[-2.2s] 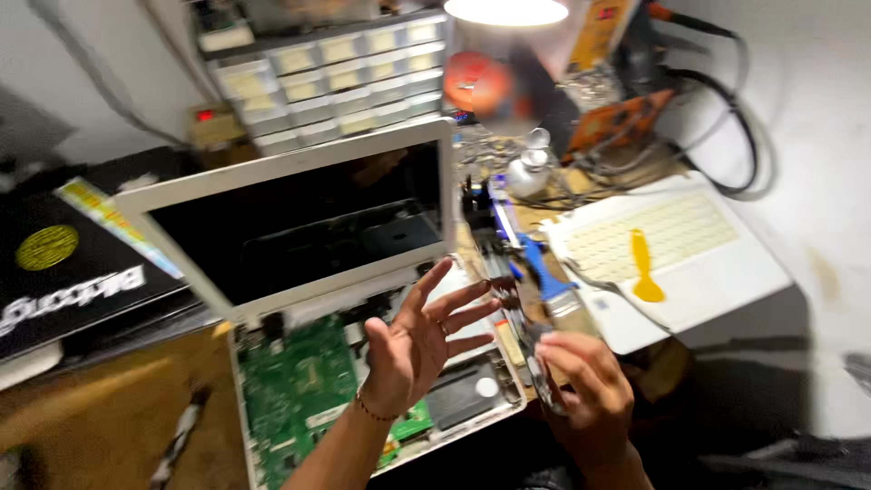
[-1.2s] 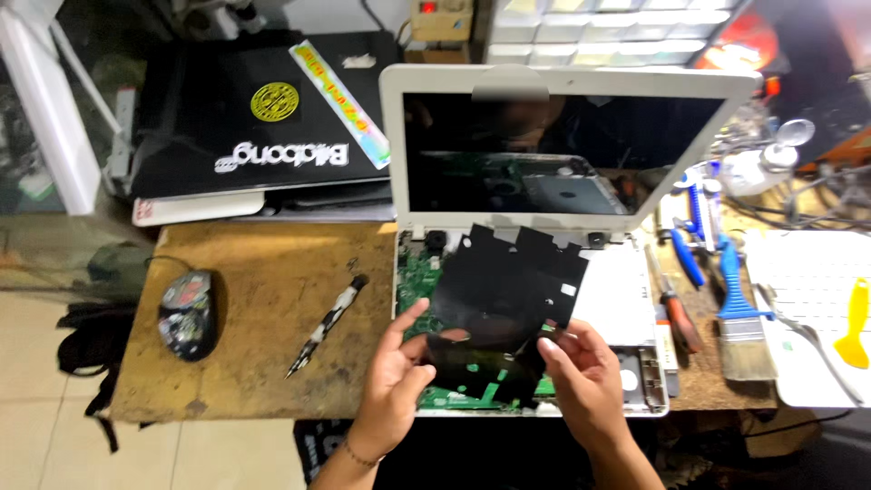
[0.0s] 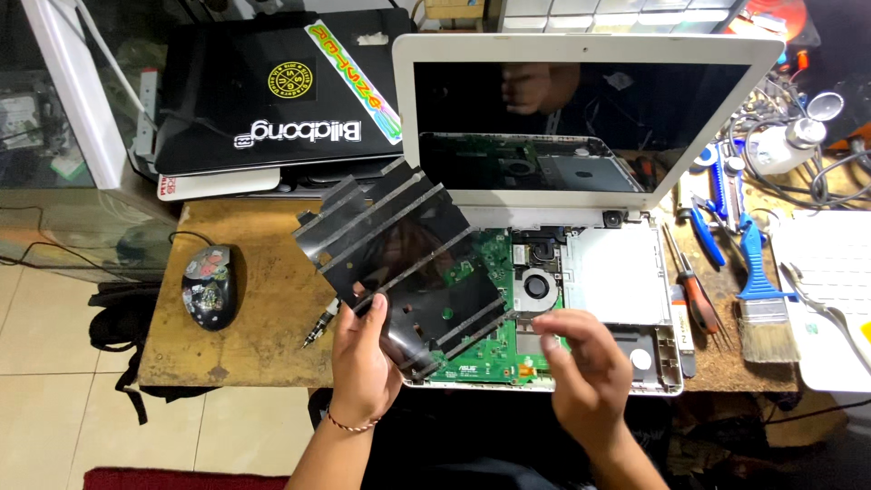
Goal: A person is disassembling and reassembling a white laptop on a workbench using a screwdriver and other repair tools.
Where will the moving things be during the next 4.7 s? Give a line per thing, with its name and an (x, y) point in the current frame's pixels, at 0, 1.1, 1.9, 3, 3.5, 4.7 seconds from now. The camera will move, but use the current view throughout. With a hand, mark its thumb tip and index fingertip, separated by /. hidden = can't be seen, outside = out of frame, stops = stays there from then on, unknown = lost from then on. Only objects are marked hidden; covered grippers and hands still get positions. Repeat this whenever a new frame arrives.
black plastic insulating sheet: (401, 269) (490, 250) (467, 304) (473, 300) (479, 303) (483, 321)
left hand: (379, 299)/(379, 299) (432, 296)/(428, 275) (400, 329)/(398, 297) (442, 334)/(452, 295) (470, 295)/(486, 259) (491, 275)/(500, 239)
right hand: (548, 339)/(539, 325) (467, 396)/(462, 348) (477, 349)/(473, 313) (501, 337)/(496, 296) (479, 328)/(480, 288) (519, 228)/(525, 228)

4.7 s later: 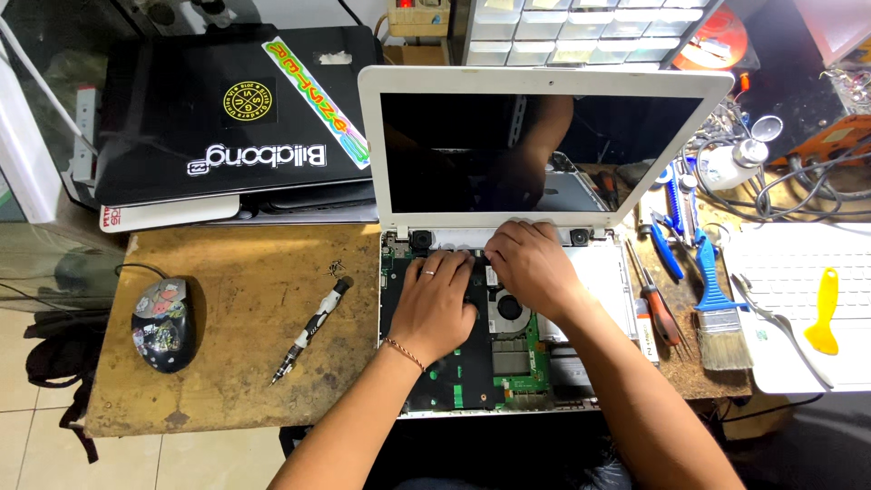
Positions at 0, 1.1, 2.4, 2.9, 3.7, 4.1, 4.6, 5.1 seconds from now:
left hand: (462, 300)/(470, 263) (461, 300)/(470, 260) (464, 301)/(473, 257) (466, 303)/(472, 258) (474, 305)/(467, 285) stops
right hand: (488, 251)/(495, 251) (487, 254)/(491, 250) (489, 253)/(490, 250) (488, 256)/(488, 252) (495, 288)/(496, 285) (488, 285)/(488, 287) stops

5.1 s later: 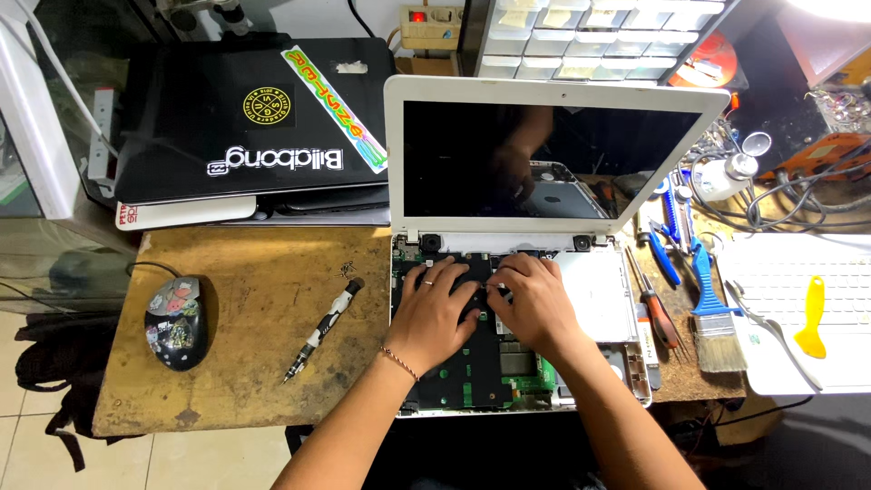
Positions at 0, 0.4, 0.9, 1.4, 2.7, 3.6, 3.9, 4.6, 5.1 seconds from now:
black plastic insulating sheet: (470, 348) (470, 351) (469, 351) (468, 351) (468, 350) (468, 350) (466, 350) (468, 350) (452, 333)
left hand: (475, 313)/(473, 288) (475, 314)/(473, 289) (474, 314)/(474, 288) (474, 314)/(474, 287) (474, 314)/(472, 288) (474, 314)/(473, 287) (473, 314)/(472, 287) (475, 314)/(475, 286) (421, 274)/(432, 258)
right hand: (490, 288)/(493, 285) (488, 287)/(493, 284) (490, 291)/(490, 290) (493, 294)/(491, 282) (490, 290)/(491, 287) (490, 289)/(492, 286) (489, 291)/(491, 288) (501, 304)/(499, 281) (493, 310)/(487, 277)

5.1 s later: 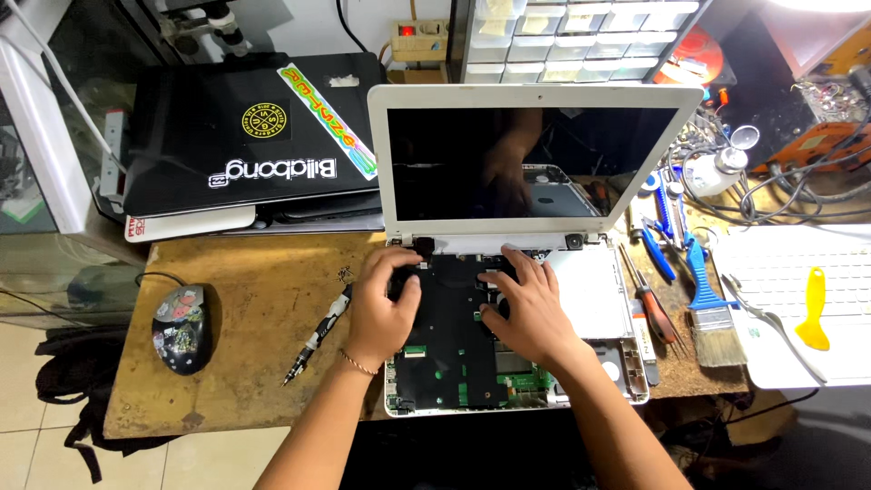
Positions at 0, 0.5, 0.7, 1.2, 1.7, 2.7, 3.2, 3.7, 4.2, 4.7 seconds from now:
black plastic insulating sheet: (444, 331) (457, 297) stops
white laptop keyboard top case: (800, 302) (800, 302) (800, 302) (800, 302) (818, 303) outside (835, 327) (611, 342) (527, 386) (608, 380)
yellow plastic scraper: (814, 312) (814, 312) (814, 312) (814, 312) (818, 298) (761, 283) (762, 286) stops
slim gray curved cleaning tool: (772, 321) (772, 321) (772, 321) (772, 321) (740, 295) hidden hidden hidden (752, 311) (752, 311)
left hand: (413, 275)/(422, 258) (462, 327)/(454, 273) (457, 326)/(448, 278) (670, 363)/(706, 325) (835, 409)/(858, 361) (786, 340)/(817, 313) (662, 296)/(661, 275) (429, 341)/(438, 313) (404, 390)/(412, 361) (442, 338)/(447, 307)
right hand: (487, 310)/(480, 277) (599, 206)/(643, 142) (599, 177)/(641, 108) (854, 403)/outside (847, 376)/(869, 388) outside (835, 435)/outside (707, 444)/(721, 395) (657, 435)/(651, 405) (731, 425)/(729, 400)

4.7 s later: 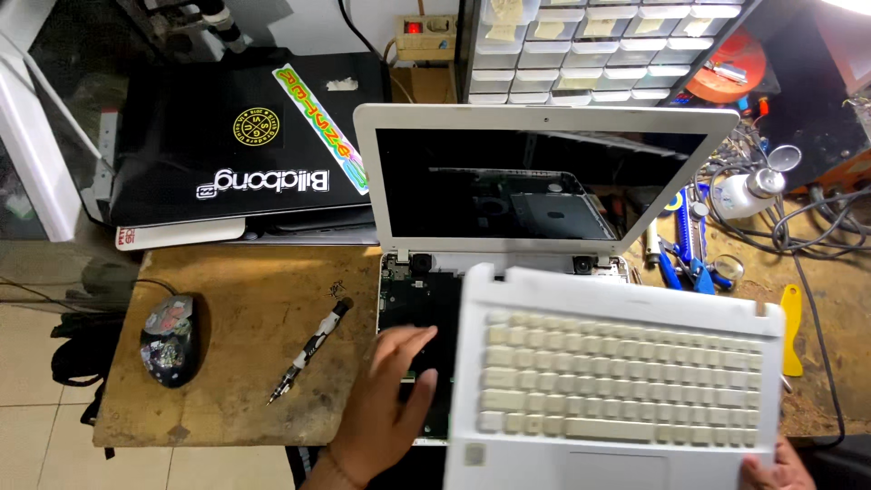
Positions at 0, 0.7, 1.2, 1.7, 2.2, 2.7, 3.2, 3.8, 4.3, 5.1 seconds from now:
white laptop keyboard top case: (615, 395) (686, 358) (692, 344) (688, 328) (593, 346) (517, 357) (513, 352) (508, 348) stops
left hand: (429, 369)/(437, 333) (500, 363)/(482, 294) (502, 369)/(484, 294) (468, 320)/(455, 262) (396, 336)/(429, 325) (393, 380)/(391, 342) (396, 374)/(366, 318) (397, 373)/(379, 319) (390, 367)/(379, 315) (393, 356)/(386, 331)
right hand: (744, 456)/(743, 429) (782, 434)/(787, 413) (805, 435)/(813, 405) (807, 428)/(809, 406) (734, 418)/(751, 384) (639, 386)/(652, 363) (633, 375)/(653, 354) (626, 371)/(647, 340) (630, 369)/(648, 336) (621, 369)/(643, 334)

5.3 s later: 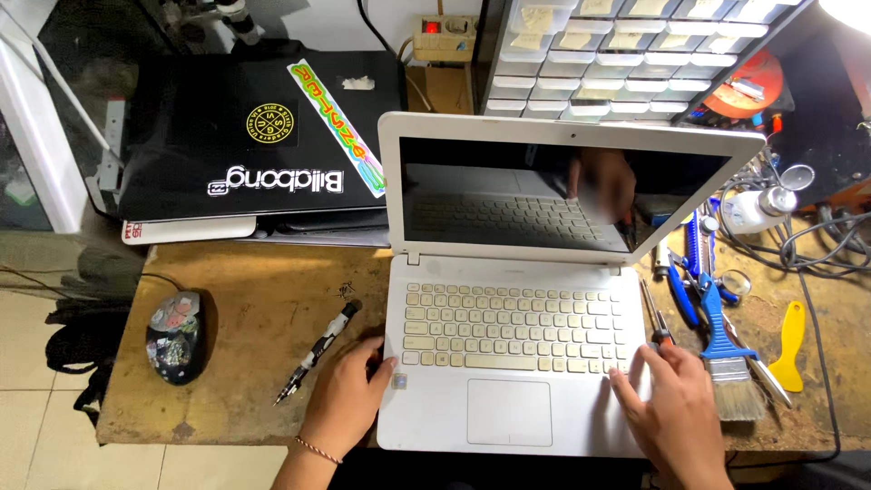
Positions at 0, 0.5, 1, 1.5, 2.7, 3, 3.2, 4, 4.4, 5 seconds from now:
left hand: (391, 360)/(391, 344) (385, 363)/(379, 341) (409, 309)/(410, 260) (426, 305)/(409, 256) (487, 319)/(478, 271) (476, 312)/(470, 263) (435, 354)/(410, 297) (463, 397)/(420, 328) (477, 405)/(438, 337) (494, 453)/(511, 401)
right hand: (609, 373)/(636, 340) (408, 327)/(428, 261) (422, 315)/(429, 266) (480, 325)/(515, 265) (552, 312)/(607, 267) (586, 321)/(622, 271) (585, 379)/(637, 324) (493, 432)/(549, 362) (458, 440)/(491, 368) (566, 158)/(563, 101)

